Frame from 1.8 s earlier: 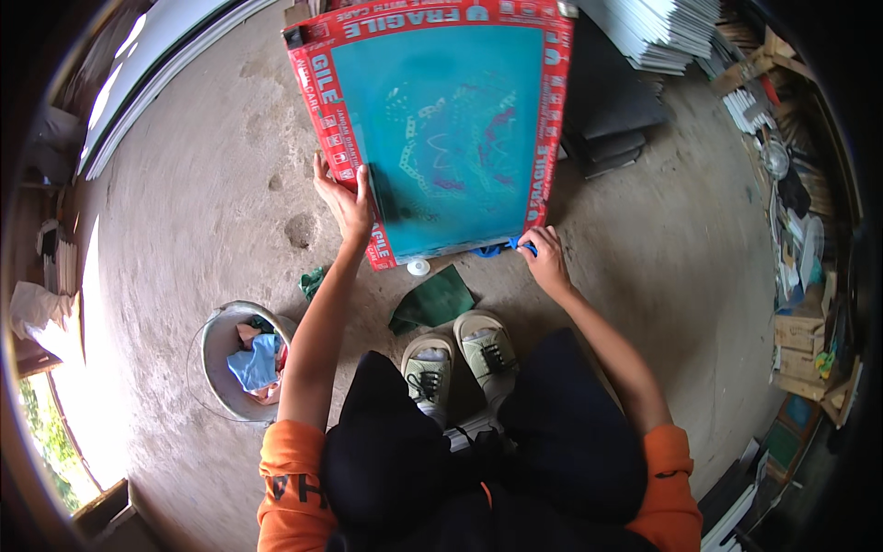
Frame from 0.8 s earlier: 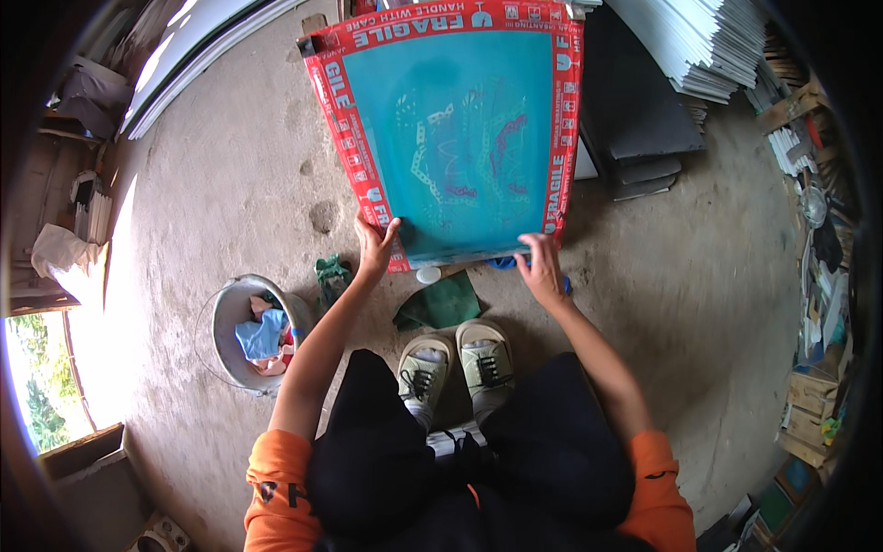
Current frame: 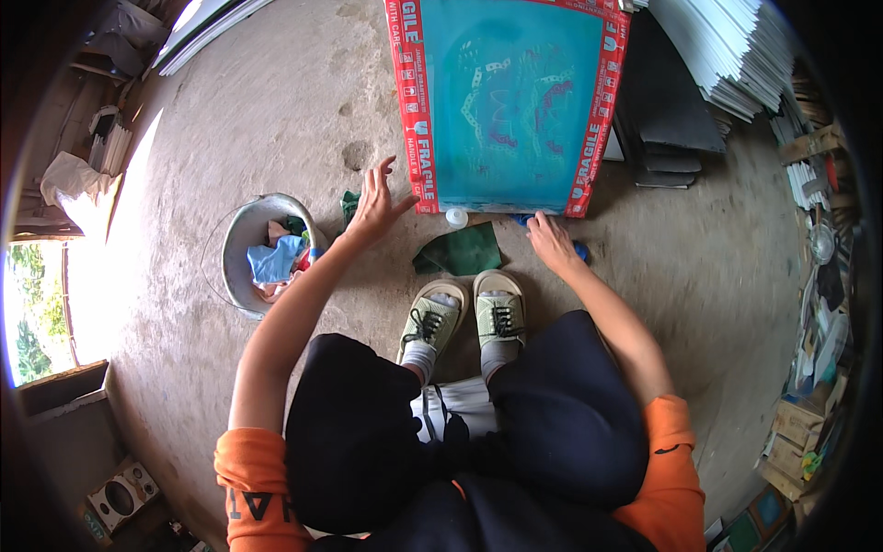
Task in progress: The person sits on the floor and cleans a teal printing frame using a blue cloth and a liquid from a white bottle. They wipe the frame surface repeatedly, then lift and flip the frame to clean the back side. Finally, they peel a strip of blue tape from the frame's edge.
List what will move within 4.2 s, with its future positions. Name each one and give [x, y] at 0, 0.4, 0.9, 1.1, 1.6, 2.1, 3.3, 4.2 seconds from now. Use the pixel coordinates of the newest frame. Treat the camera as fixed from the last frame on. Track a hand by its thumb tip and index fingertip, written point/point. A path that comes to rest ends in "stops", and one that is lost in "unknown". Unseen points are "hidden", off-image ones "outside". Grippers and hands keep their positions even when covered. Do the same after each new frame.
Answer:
larger blue cloth: [523, 219] [532, 220] [530, 224] [523, 238] [523, 236] [527, 232] [690, 155] [539, 201]
left hand: [418, 200]/[392, 157] [493, 213]/[497, 192] [507, 206]/[505, 196] [521, 198]/[514, 187] [484, 234]/[481, 214] [502, 236]/[500, 219] [629, 133]/[612, 132] [516, 128]/[491, 132]
right hand: [529, 233]/[532, 225] [523, 223]/[544, 230] [540, 227]/[546, 239] [558, 201]/[561, 216] [523, 238]/[539, 239] [522, 232]/[533, 229] [706, 120]/[689, 119] [541, 150]/[544, 137]

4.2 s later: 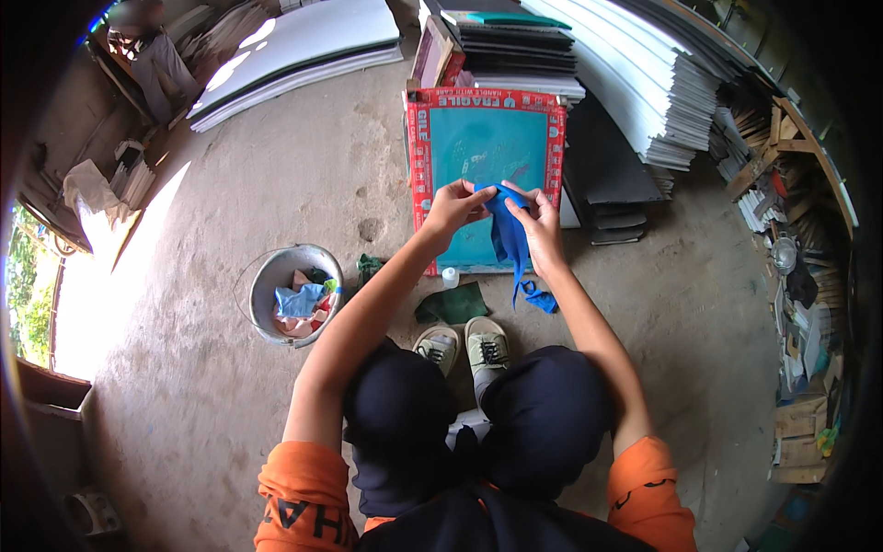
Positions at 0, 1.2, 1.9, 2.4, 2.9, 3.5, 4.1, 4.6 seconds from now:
larger blue cloth: [508, 224] [482, 263] [482, 273] [508, 229] [497, 206] [483, 200] [477, 217] [482, 227]
small white bottle: [450, 277] [468, 272] [459, 279] [458, 286] stops
left hand: [493, 189]/[478, 195] [473, 281]/[463, 265] [462, 287]/[460, 272] [454, 293]/[458, 276] [454, 301]/[458, 285] [423, 248]/[420, 239] [414, 159]/[418, 168] [414, 161]/[415, 167]
right hand: [508, 201]/[510, 195] [487, 265]/[483, 258] [491, 273]/[482, 272] [518, 227]/[519, 227] [503, 214]/[507, 211] [484, 225]/[484, 198] [491, 230]/[478, 213] [496, 241]/[480, 226]

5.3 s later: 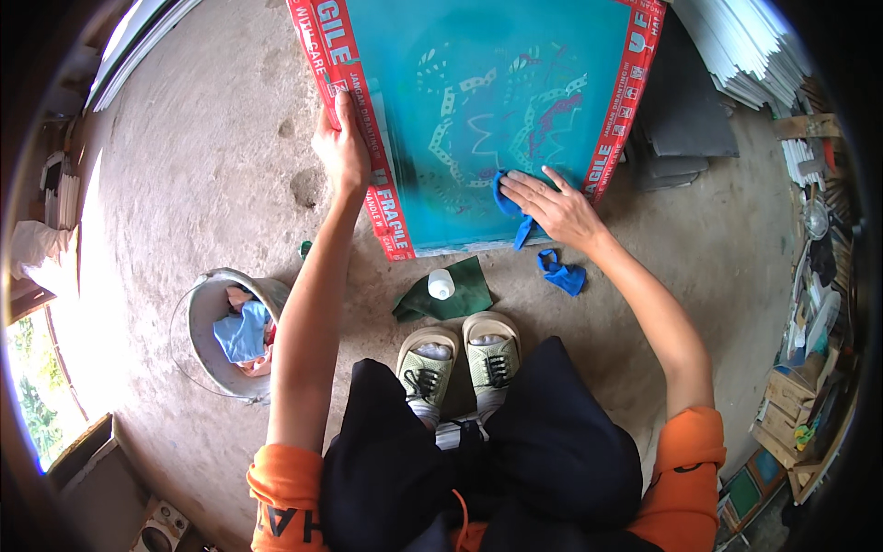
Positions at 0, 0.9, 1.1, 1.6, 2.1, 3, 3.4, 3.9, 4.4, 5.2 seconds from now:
larger blue cloth: [509, 196] [471, 162] [463, 161] [493, 106] [482, 86] [449, 69] [483, 46] [455, 207] [488, 190] [439, 215]
left hand: [341, 94]/[347, 96] [341, 96]/[347, 98] [341, 96]/[346, 95] [342, 99]/[346, 97] [343, 100]/[348, 98] [346, 98]/[351, 100] [346, 98]/[351, 101] [349, 96]/[352, 97] [344, 99]/[343, 102] [354, 108]/[341, 104]
right hand: [528, 206]/[502, 183] [491, 174]/[468, 152] [490, 160]/[458, 144] [512, 135]/[481, 115] [496, 107]/[487, 67] [493, 68]/[466, 40] [496, 80]/[474, 50] [481, 205]/[453, 193] [512, 212]/[485, 198] [474, 232]/[445, 213]

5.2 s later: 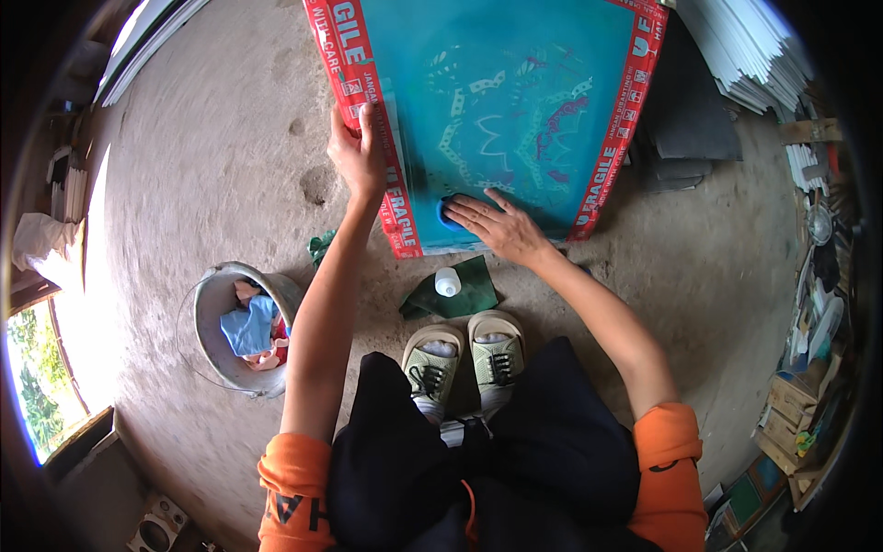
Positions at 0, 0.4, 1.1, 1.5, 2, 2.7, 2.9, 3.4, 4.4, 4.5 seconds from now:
larger blue cloth: [450, 213] [426, 175] [493, 235] [475, 217] [494, 204] [520, 219] [524, 237] [513, 242] [503, 249] [503, 251]
small white bottle: [447, 282] [447, 282] [447, 282] [447, 282] [447, 282] [449, 280] [447, 280] [472, 266] stops
left hand: [369, 105]/[356, 102] [368, 104]/[360, 100] [364, 104]/[357, 99] [363, 106]/[354, 101] [371, 107]/[360, 98] [459, 294]/[450, 251] [459, 292]/[456, 257] [482, 287]/[469, 259] [481, 279]/[478, 252] [475, 280]/[474, 253]
right hand: [484, 231]/[455, 211] [454, 199]/[423, 176] [508, 241]/[482, 221] [496, 239]/[470, 219] [500, 223]/[486, 197] [539, 208]/[527, 198] [550, 218]/[533, 205] [516, 240]/[517, 230] [514, 255]/[508, 250] [515, 255]/[509, 251]

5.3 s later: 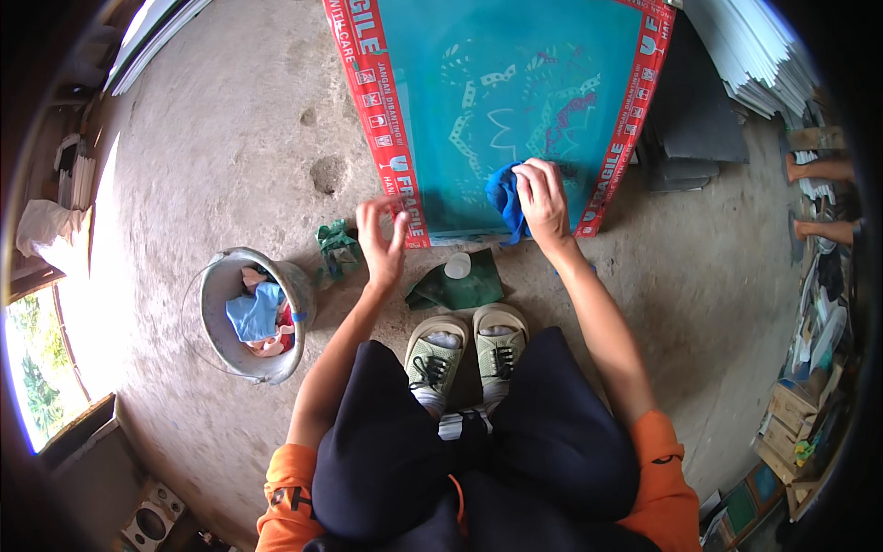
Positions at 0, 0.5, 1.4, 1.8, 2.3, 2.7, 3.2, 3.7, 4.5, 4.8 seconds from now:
teal printing frame with red tape border: [504, 108] [502, 101] [503, 104] [500, 103] [504, 99] [501, 95] [499, 89] [504, 85] [505, 84] [512, 85]
larger blue cloth: [506, 196] [493, 195] [489, 164] [488, 164] [478, 202] [490, 109] [486, 83] [453, 80] [488, 26] [386, 10]
left hand: [408, 214]/[395, 198] [357, 93]/[367, 93] [366, 89]/[368, 89] [364, 90]/[367, 91] [366, 92]/[371, 95] [369, 91]/[368, 90] [369, 92]/[369, 90] [356, 100]/[368, 90] stops
right hand: [521, 177]/[518, 169] [488, 215]/[500, 173] [475, 195]/[489, 146] [489, 190]/[493, 150] [487, 226]/[480, 188] [497, 127]/[489, 75] [497, 100]/[486, 48] [470, 99]/[441, 53] [496, 29]/outside [410, 42]/outside

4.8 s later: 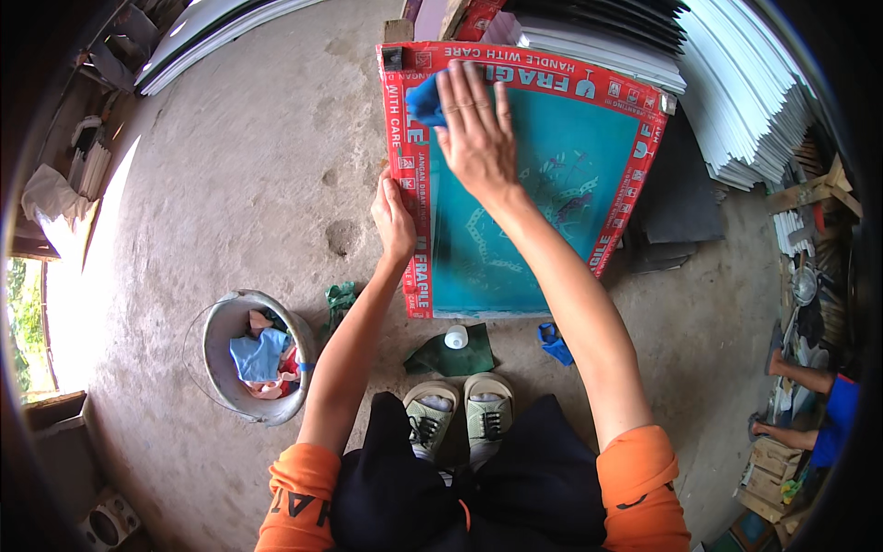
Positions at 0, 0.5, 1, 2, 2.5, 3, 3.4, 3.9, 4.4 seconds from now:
teal printing frame with red tape border: [521, 182] [510, 183] [510, 190] [519, 201] [514, 184] stops
small blue cloth with thin tail: [555, 345] [555, 345] [555, 345] [569, 260] [535, 120] [480, 126] [473, 216] [467, 268] [551, 132]
larger blue cloth: [429, 101] [469, 292] [494, 310] [509, 336] stops
left hand: [382, 180]/[396, 169] [376, 181]/[392, 167] [381, 179]/[391, 171] [413, 239]/[381, 216] [400, 168]/[395, 165] stops
right hand: [441, 132]/[449, 77] [492, 280]/[463, 268] [507, 312]/[487, 292] [570, 244]/[579, 236] [515, 155]/[528, 117] [492, 168]/[472, 139] [505, 230]/[482, 216] [490, 272]/[466, 262] [545, 159]/[525, 129]

